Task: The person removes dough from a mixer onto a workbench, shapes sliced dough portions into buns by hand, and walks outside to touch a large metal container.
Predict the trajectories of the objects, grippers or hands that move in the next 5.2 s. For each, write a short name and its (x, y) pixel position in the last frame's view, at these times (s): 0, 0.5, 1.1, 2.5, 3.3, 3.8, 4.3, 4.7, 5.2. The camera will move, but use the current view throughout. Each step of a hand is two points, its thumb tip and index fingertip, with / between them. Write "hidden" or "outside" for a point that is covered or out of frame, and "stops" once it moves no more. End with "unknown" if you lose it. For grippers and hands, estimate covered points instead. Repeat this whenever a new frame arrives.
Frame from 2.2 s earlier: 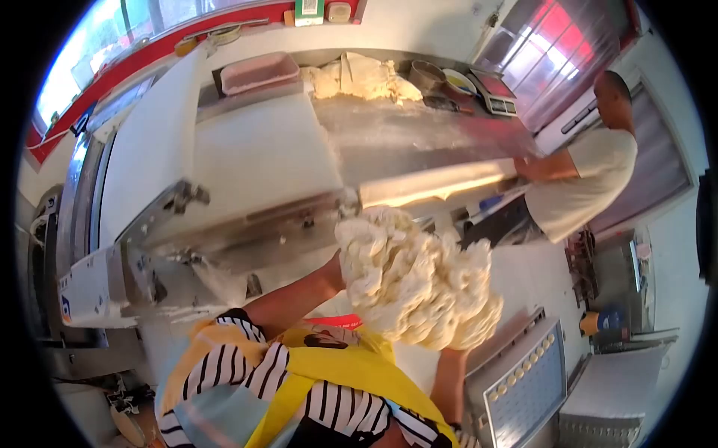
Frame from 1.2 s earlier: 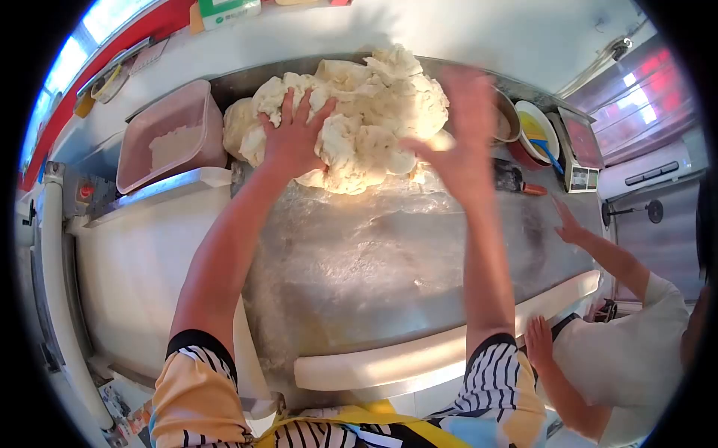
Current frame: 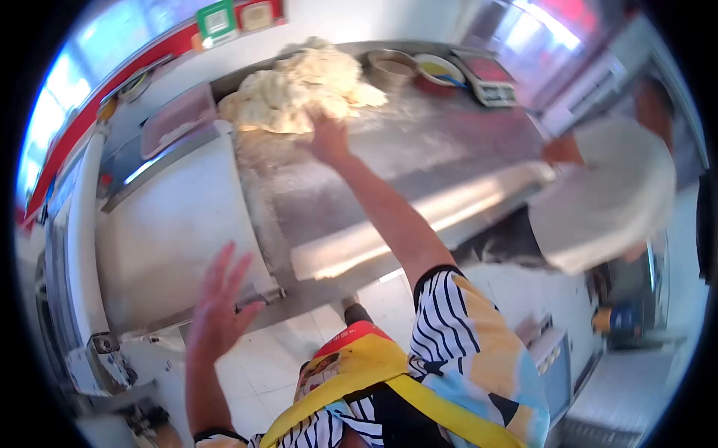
small dough portion: hidden hidden hidden (528, 156) (528, 156) (528, 156) (523, 160) (498, 81) (488, 74)
left hand: (256, 308)/(246, 257) (353, 402)/(360, 386) (509, 357)/(506, 353) (569, 223)/(567, 223) (558, 212)/(556, 215) (550, 205)/(547, 208) (572, 203)/(571, 204) (547, 181)/(543, 182) (548, 178)/(546, 181)
right hand: (295, 147)/(308, 109) (451, 432)/(449, 435) (495, 421)/(493, 420) (601, 248)/(598, 247) (561, 158)/(559, 159) (541, 139)/(536, 141) (523, 160)/(515, 154) (498, 80)/(490, 76) (512, 94)/(507, 91)

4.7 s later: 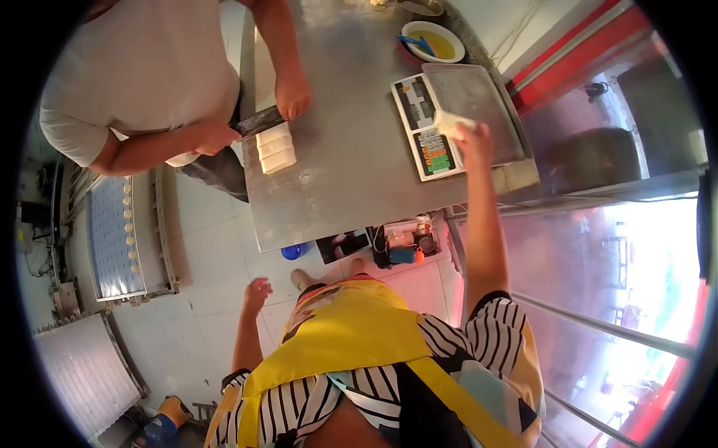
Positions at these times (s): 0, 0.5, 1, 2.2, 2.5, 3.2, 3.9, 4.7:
small dough portion: (453, 124) (480, 134) (480, 134) (297, 232) (268, 234) (297, 274) (296, 284) (284, 243)
left hand: (266, 286)/(268, 281) (279, 303)/(277, 300) (284, 287)/(282, 282) (273, 238)/(277, 230) (229, 226)/(235, 224) (282, 267)/(287, 271) (289, 274)/(292, 277) (276, 237)/(279, 236)
right hand: (456, 125)/(467, 120) (444, 192)/(450, 180) (487, 152)/(489, 150) (289, 245)/(292, 225) (259, 244)/(265, 234) (291, 293)/(289, 285) (284, 311)/(283, 294) (262, 258)/(265, 250)

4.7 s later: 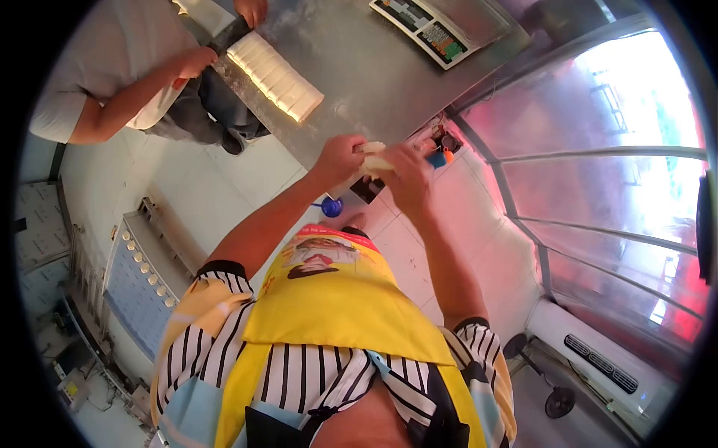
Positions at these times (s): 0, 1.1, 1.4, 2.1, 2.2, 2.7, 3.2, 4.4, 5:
small dough portion: (374, 159) (372, 114) (378, 123) (374, 119) (372, 121) (373, 124) (372, 128) (369, 134) (373, 129)
left hand: (364, 156)/(366, 155) (368, 111)/(372, 111) (374, 116)/(376, 109) (369, 117)/(368, 115) (368, 116)/(367, 114) (369, 117)/(363, 114) (369, 119)/(365, 115) (364, 123)/(362, 120) (372, 115)/(369, 113)
right hand: (377, 171)/(380, 157) (389, 113)/(377, 113) (384, 128)/(382, 130) (379, 128)/(381, 129) (378, 132)/(381, 131) (380, 132)/(388, 129) (379, 138)/(387, 131) (373, 142)/(375, 138) (380, 135)/(383, 132)

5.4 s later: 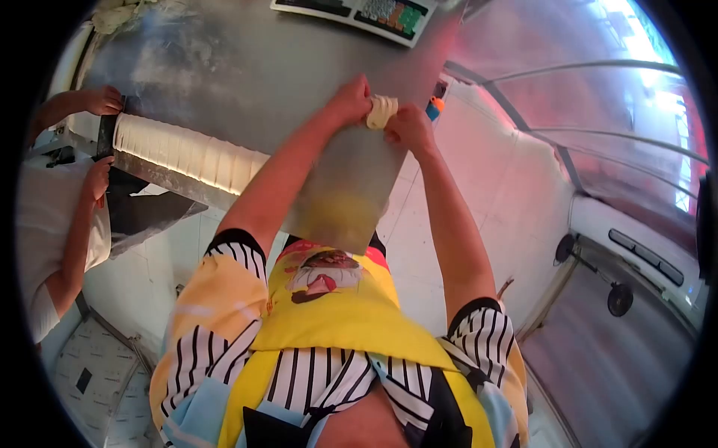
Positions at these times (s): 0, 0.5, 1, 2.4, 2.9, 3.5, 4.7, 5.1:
small dough portion: (278, 180) (278, 180) (276, 185) (356, 178) (370, 182) (366, 172) (349, 180) (350, 177)
left hand: (373, 104)/(366, 94) (292, 90)/(288, 74) (208, 166)/(212, 156) (347, 152)/(345, 155) (359, 166)/(360, 160) (361, 188)/(367, 177) (342, 179)/(341, 167) (340, 173)/(336, 165)
right hand: (391, 123)/(400, 117) (386, 129)/(393, 127) (273, 186)/(280, 162) (372, 188)/(377, 181) (377, 191)/(383, 174) (375, 170)/(376, 159) (358, 184)/(364, 175) (364, 176)/(371, 170)

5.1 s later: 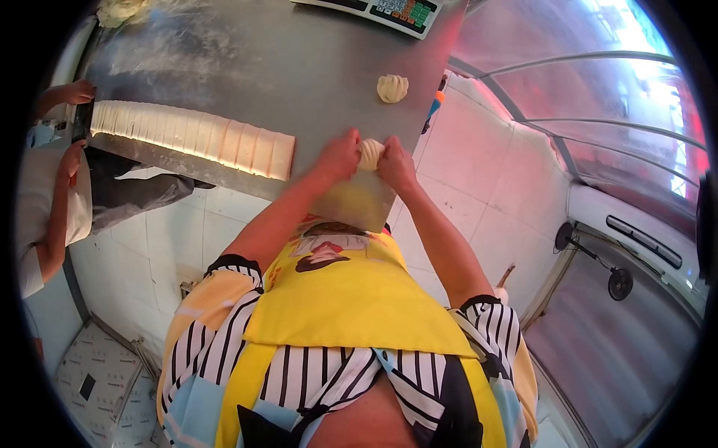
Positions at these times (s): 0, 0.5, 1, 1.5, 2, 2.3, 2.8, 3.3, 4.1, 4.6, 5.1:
small dough portion: (369, 155) (364, 79) stops
small dough portion: (282, 157) (279, 160) (276, 163) (341, 150) (352, 152) (358, 151) (354, 153) (366, 155) (355, 152) (355, 148) (334, 66)
left hand: (360, 151)/(356, 143) (353, 70)/(354, 59) (262, 106)/(264, 93) (330, 138)/(341, 138) (341, 129)/(338, 131) (342, 132)/(347, 139) (347, 134)/(351, 133) (355, 152)/(360, 140) (348, 151)/(343, 142) (343, 144)/(338, 139) (323, 61)/(322, 56)
right hand: (381, 154)/(388, 149) (394, 141)/(393, 142) (280, 159)/(283, 140) (352, 151)/(356, 141) (368, 156)/(371, 145) (374, 166)/(373, 143) (364, 179)/(363, 153) (368, 131)/(365, 137) (364, 156)/(367, 153) (367, 153)/(373, 143) (372, 149)/(370, 150)

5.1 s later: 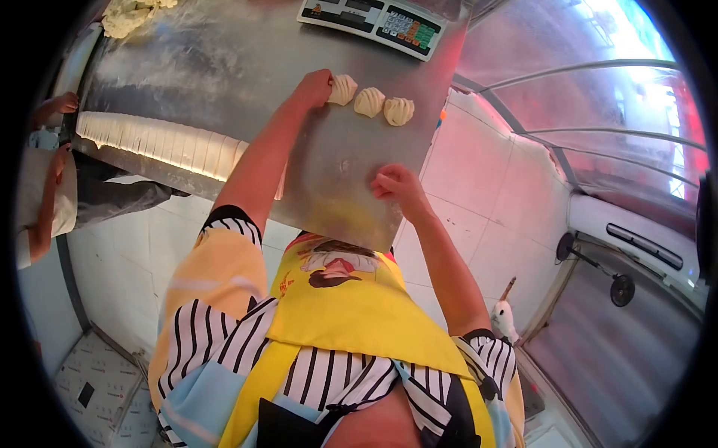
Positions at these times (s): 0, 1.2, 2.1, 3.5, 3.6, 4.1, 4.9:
small dough portion: hidden (351, 171) (390, 181) (386, 174) (382, 175) (372, 170) (357, 164)
left hand: (331, 83)/(329, 78) (345, 161)/(341, 157) (376, 167)/(376, 168) (382, 173)/(384, 159) (378, 177)/(382, 166) (362, 163)/(358, 157) (344, 162)/(343, 152)
right hand: (381, 174)/(378, 174) (353, 182)/(360, 169) (408, 203)/(416, 180) (394, 158)/(384, 173) (394, 159)/(384, 173) (381, 174)/(385, 166) (370, 165)/(372, 160)

